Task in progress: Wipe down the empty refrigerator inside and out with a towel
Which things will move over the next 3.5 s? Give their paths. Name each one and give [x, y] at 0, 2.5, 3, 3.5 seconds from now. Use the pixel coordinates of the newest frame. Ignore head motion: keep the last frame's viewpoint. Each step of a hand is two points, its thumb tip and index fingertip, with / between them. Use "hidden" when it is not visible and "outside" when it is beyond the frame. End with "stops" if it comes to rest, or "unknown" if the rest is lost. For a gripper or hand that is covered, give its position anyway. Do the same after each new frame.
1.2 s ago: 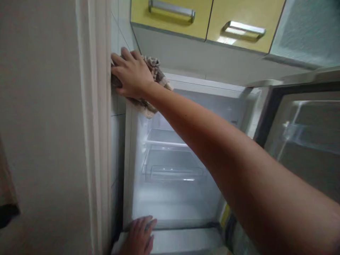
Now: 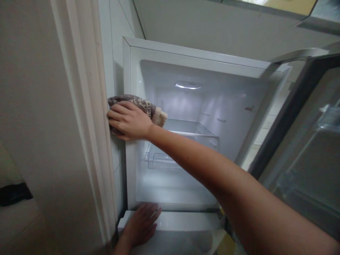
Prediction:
brown and cream patterned towel: [139, 112] [184, 184] [169, 181] [154, 179]
left hand: [151, 222]/[160, 210] [151, 215]/[158, 200] unknown
right hand: [114, 131]/[111, 124] [176, 182]/[180, 177] unknown

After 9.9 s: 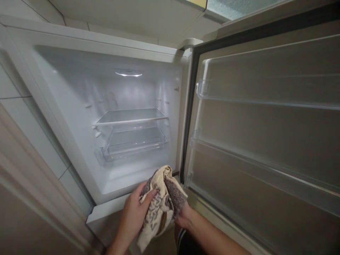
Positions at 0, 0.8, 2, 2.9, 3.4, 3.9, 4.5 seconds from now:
brown and cream patterned towel: [161, 202] [145, 208] [135, 188] [130, 201] [140, 192] [143, 202] [139, 208]
left hand: [154, 188]/[152, 183] [128, 182]/[128, 183] [119, 176]/[119, 173] [129, 173]/[130, 169] [120, 167]/[118, 170] [133, 193]/[133, 176] [129, 205]/[131, 194]
right hand: [168, 177]/[153, 181] [177, 187]/[169, 178] [153, 165]/[151, 162] [159, 177]/[153, 177] [144, 170]/[150, 160] [147, 170]/[146, 172] [147, 202]/[148, 181]

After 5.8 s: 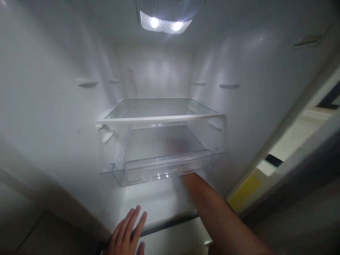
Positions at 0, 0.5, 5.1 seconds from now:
brown and cream patterned towel: [154, 193] [141, 190] [139, 188]

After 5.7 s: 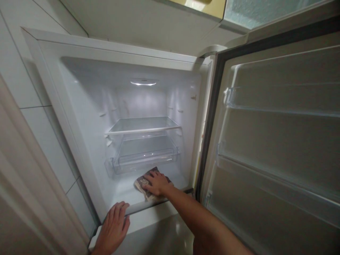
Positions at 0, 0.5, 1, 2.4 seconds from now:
brown and cream patterned towel: [150, 183] [141, 183] [133, 183] hidden
left hand: [126, 215]/[128, 206] [126, 213]/[133, 198] [125, 213]/[131, 196] [127, 213]/[129, 197]

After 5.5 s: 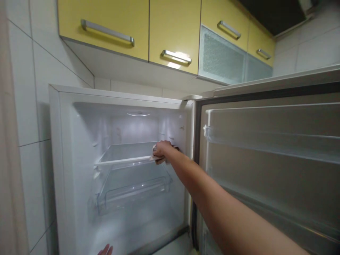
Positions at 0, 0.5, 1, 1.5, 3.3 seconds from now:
brown and cream patterned towel: [163, 154] [157, 149] [117, 157] [148, 152] [117, 157]
right hand: [153, 154]/[156, 151] [148, 149]/[152, 146] [106, 159]/[106, 151] [141, 150]/[141, 147] [107, 160]/[111, 154]

